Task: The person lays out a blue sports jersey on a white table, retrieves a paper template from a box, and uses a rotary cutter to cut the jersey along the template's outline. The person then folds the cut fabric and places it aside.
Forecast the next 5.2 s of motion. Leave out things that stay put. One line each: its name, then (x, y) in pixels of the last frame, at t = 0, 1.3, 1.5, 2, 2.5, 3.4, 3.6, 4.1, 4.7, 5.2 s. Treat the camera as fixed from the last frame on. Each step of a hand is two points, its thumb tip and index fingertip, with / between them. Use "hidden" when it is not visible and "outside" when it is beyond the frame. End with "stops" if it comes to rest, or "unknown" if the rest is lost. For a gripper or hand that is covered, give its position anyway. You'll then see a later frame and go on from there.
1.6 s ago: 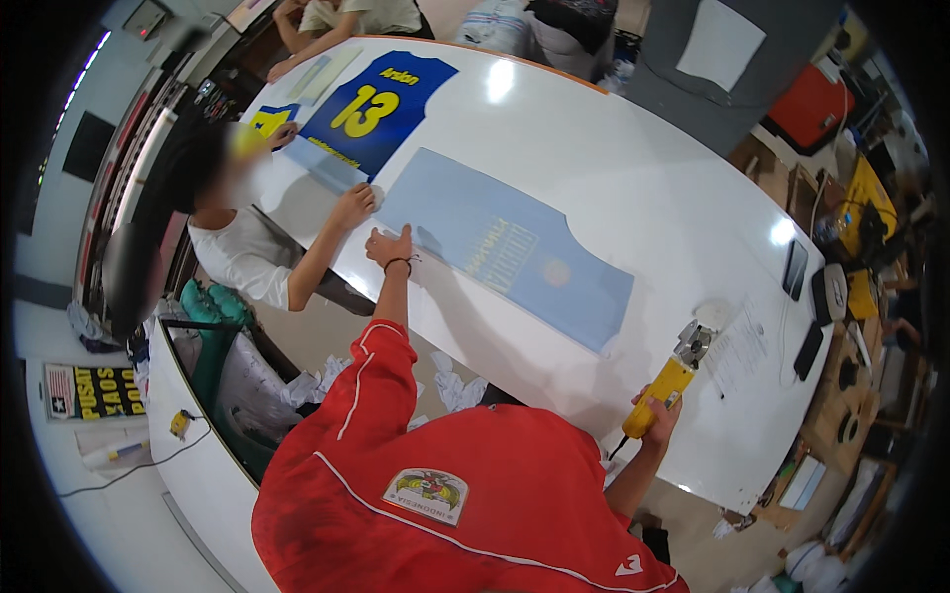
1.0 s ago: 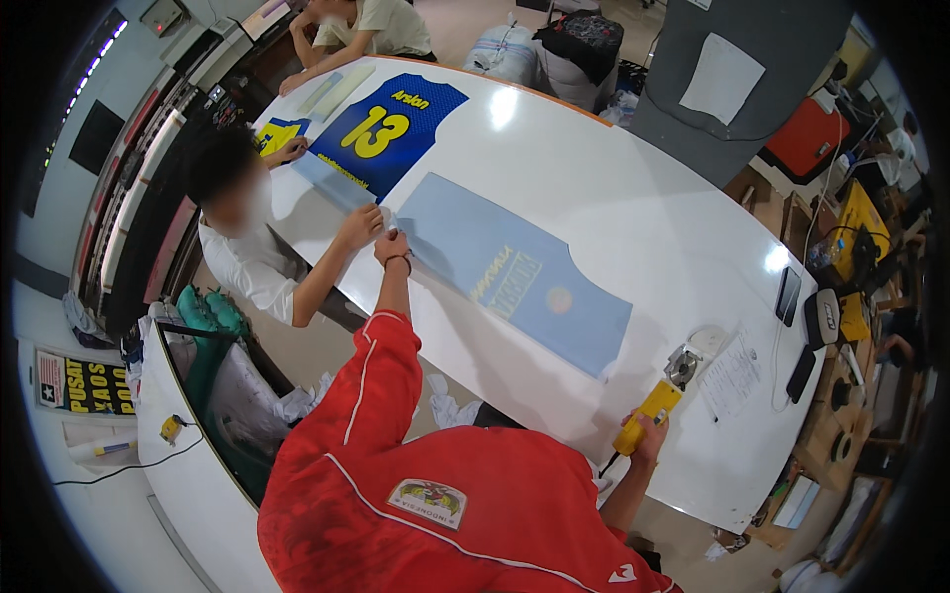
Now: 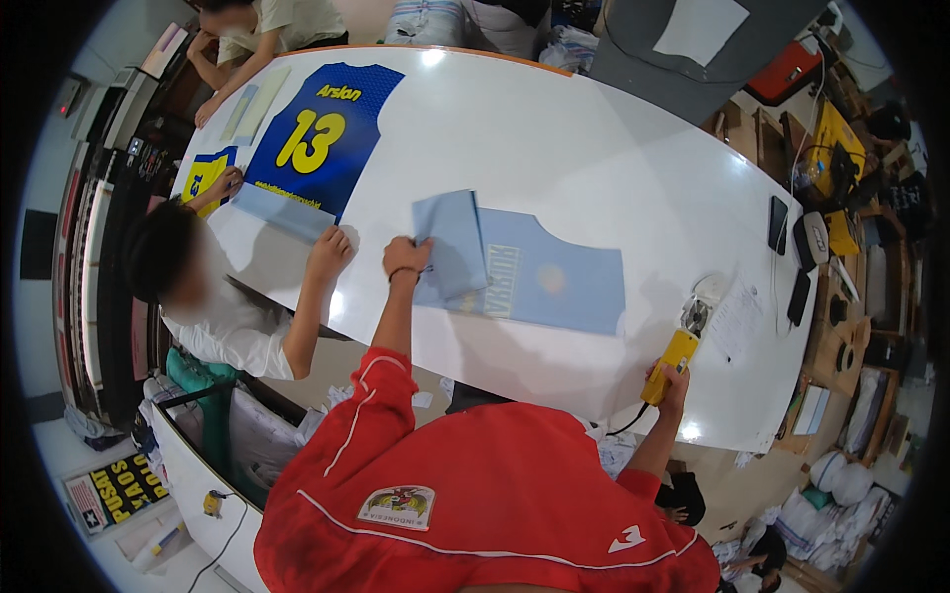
light blue folded jersey panel: (512, 271) (491, 295) (488, 291) (483, 291) stops
yellow electric rotary cutter: (678, 350) (574, 385) (550, 364) (533, 349) (526, 341) (515, 331) (508, 326) (496, 306) (487, 283) (498, 268)
left hand: (432, 243)/(414, 252) (497, 281)/(494, 250) (501, 275)/(498, 244) stops
right hand: (666, 367)/(665, 358) (579, 385)/(611, 354) (574, 371)/(611, 338) (582, 363)/(617, 325) (584, 359)/(618, 319) (576, 345)/(609, 312) (571, 340)/(606, 309) (567, 322)/(603, 302) (568, 308)/(606, 295) (574, 287)/(609, 282)

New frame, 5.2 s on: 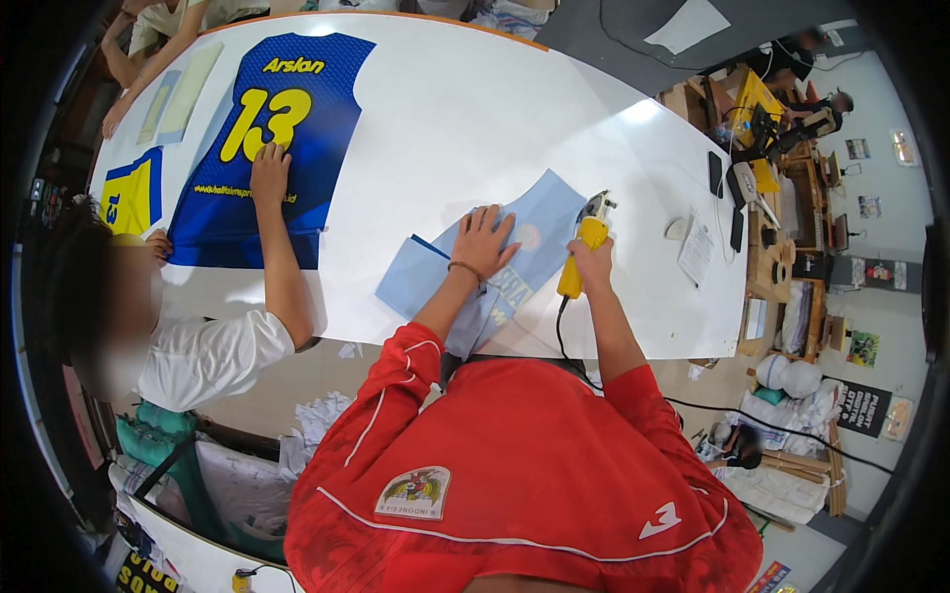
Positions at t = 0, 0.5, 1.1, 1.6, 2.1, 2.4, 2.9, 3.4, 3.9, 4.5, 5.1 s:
light blue folded jersey panel: (493, 267) (490, 266) (482, 241) (476, 233) (487, 241) (466, 245) (478, 246) (509, 297) stops
yellow electric rotary cutter: (589, 236) (617, 242) (653, 309) (660, 304) (668, 290) (682, 288) (670, 302) stops
small light blue fabric offcut: hidden (591, 225) (591, 225) (591, 225) (591, 225) (591, 225) (581, 216) (610, 228) (598, 246) (584, 244) (437, 312)
left hand: (515, 246)/(513, 217) (512, 244)/(508, 215) (505, 210)/(500, 191) (533, 201)/(543, 176) (514, 210)/(515, 188) (398, 245)/(388, 229) (402, 264)/(391, 256) (591, 243)/(581, 202) (574, 230)/(569, 216) (546, 216)/(548, 205) (426, 313)/(422, 303)
right hand: (572, 245)/(596, 237) (603, 239)/(600, 240) (633, 317)/(632, 308) (639, 317)/(639, 311) (645, 298)/(650, 298) (638, 273)/(652, 271) (582, 215)/(585, 217) (595, 235)/(605, 206) (579, 258)/(590, 217) (577, 264)/(591, 205) (544, 278)/(537, 250)

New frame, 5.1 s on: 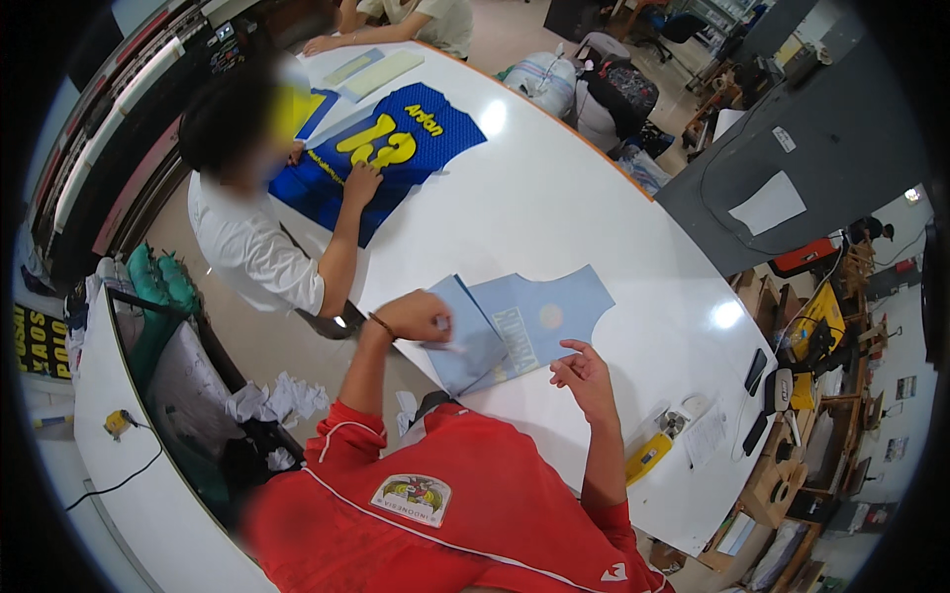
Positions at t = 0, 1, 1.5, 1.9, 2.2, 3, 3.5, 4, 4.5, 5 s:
light blue folded jersey panel: (512, 326) (515, 334) (457, 211) (382, 173) stops
yellow electric rotary cutter: (653, 449) (653, 449) (653, 449) (653, 449) (658, 449) (652, 480) (692, 508) (719, 498) stops
printed white paper sheet: (705, 436) (705, 436) (705, 436) (705, 436) (705, 436) (705, 436) (705, 436) (707, 433) (692, 424) (704, 462)
left hand: (444, 338)/(446, 331) (484, 328)/(479, 317) (363, 138)/(359, 117) (474, 294)/(469, 285) (477, 328)/(475, 321) (468, 305)/(453, 310) (510, 326)/(498, 327) (544, 352)/(531, 356) (562, 373)/(552, 370) (681, 443)/(701, 409)
right hand: (553, 365)/(560, 344) (511, 364)/(521, 346) (551, 351)/(556, 336) (603, 389)/(605, 383) (662, 451)/(659, 452) (629, 484)/(629, 494) (677, 512)/(675, 519) (703, 446)/(723, 437) (698, 430)/(716, 420) (707, 461)/(714, 456)

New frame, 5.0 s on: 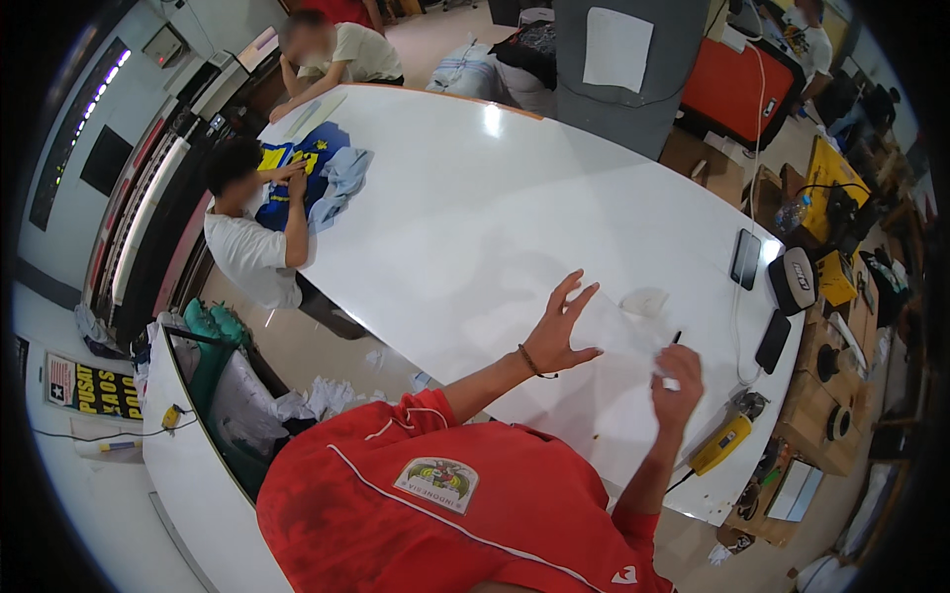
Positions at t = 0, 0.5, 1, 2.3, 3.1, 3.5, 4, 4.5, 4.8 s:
printed white paper sheet: (631, 363) (564, 377) (577, 375) (564, 367) (558, 367) (554, 363) (561, 352) (547, 358) (561, 395)
left hand: (599, 343)/(601, 288) (518, 385)/(539, 385) (522, 381)/(554, 389) (537, 349)/(525, 351) (538, 350)/(525, 352) (533, 338)/(530, 323) (519, 386)/(546, 357) (522, 380)/(545, 350) (545, 384)/(548, 375)
right hand: (660, 372)/(662, 359) (581, 417)/(578, 402) (599, 414)/(600, 394) (596, 380)/(600, 386) (537, 421)/(557, 380) (549, 418)/(572, 389) (557, 389)/(564, 371) (551, 386)/(561, 385) (584, 404)/(588, 396)

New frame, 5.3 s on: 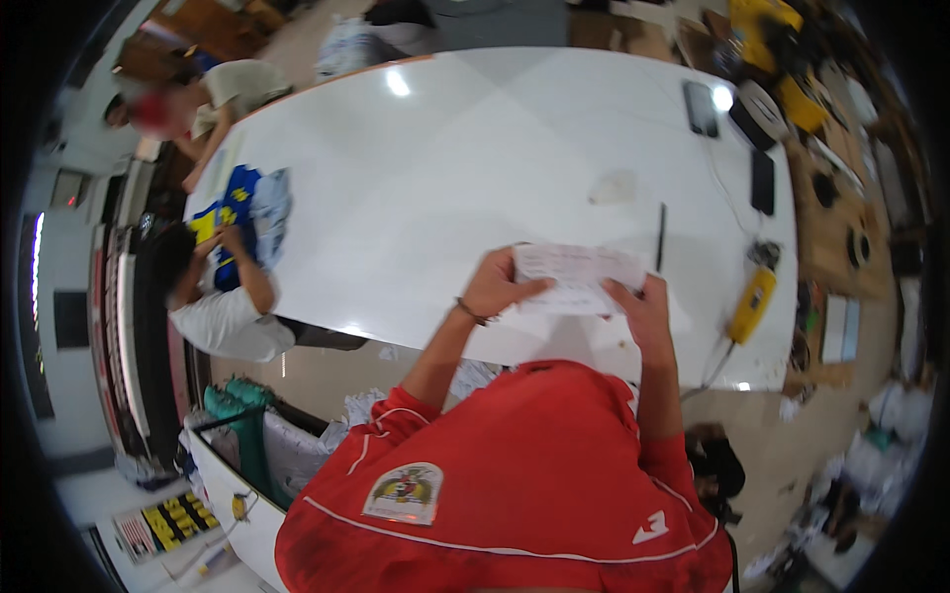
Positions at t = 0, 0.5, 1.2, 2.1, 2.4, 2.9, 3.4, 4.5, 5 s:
printed white paper sheet: (576, 277) (576, 291) (568, 304) (554, 325) (562, 327) (587, 291) (592, 285) (600, 264) (591, 285)
left hand: (547, 286)/(549, 260) (517, 281)/(546, 275) (536, 305)/(533, 299) (553, 333)/(545, 326) (558, 330)/(551, 332) (564, 271)/(561, 274) (561, 269)/(558, 267) (561, 254)/(557, 250) (572, 274)/(570, 263)
right hand: (607, 284)/(603, 275) (608, 299)/(607, 291) (594, 306)/(589, 299) (560, 329)/(556, 325) (565, 333)/(561, 329) (607, 293)/(608, 284) (612, 291)/(611, 269) (617, 283)/(641, 243) (624, 278)/(628, 270)

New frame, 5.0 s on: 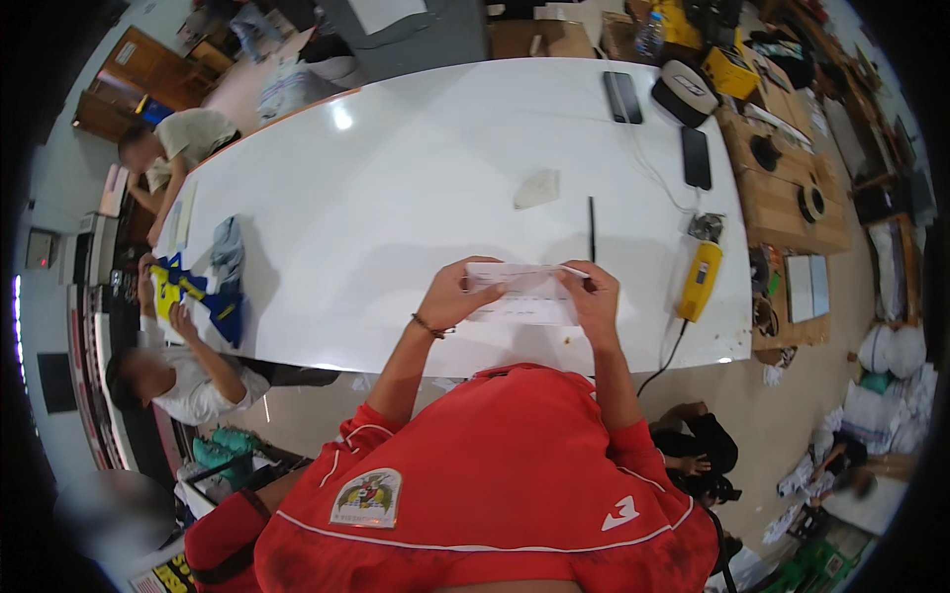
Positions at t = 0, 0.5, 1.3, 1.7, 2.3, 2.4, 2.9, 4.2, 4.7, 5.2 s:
printed white paper sheet: (522, 291) (534, 285) (532, 302) (526, 298) (529, 321) (533, 322) (531, 336) (514, 329) (540, 266) (471, 242)
blue number 13 jersey panel: (193, 289) (193, 289) (193, 289) (193, 289) (193, 289) (193, 289) (193, 289) (193, 289) (252, 281) (240, 292)
left hand: (500, 285)/(499, 274) (505, 290)/(508, 279) (495, 303)/(501, 297) (502, 306)/(503, 283) (515, 317)/(513, 312) (518, 318)/(514, 313) (518, 311)/(512, 315) (462, 297)/(461, 297) (332, 337)/(331, 351) (322, 356)/(344, 374)
right hand: (556, 278)/(558, 270) (556, 292)/(556, 279) (553, 305)/(548, 302) (551, 309)/(547, 286) (545, 330)/(538, 322) (535, 327)/(530, 326) (528, 331)/(528, 336) (560, 328)/(562, 334) (565, 289)/(566, 298) (482, 244)/(486, 221)

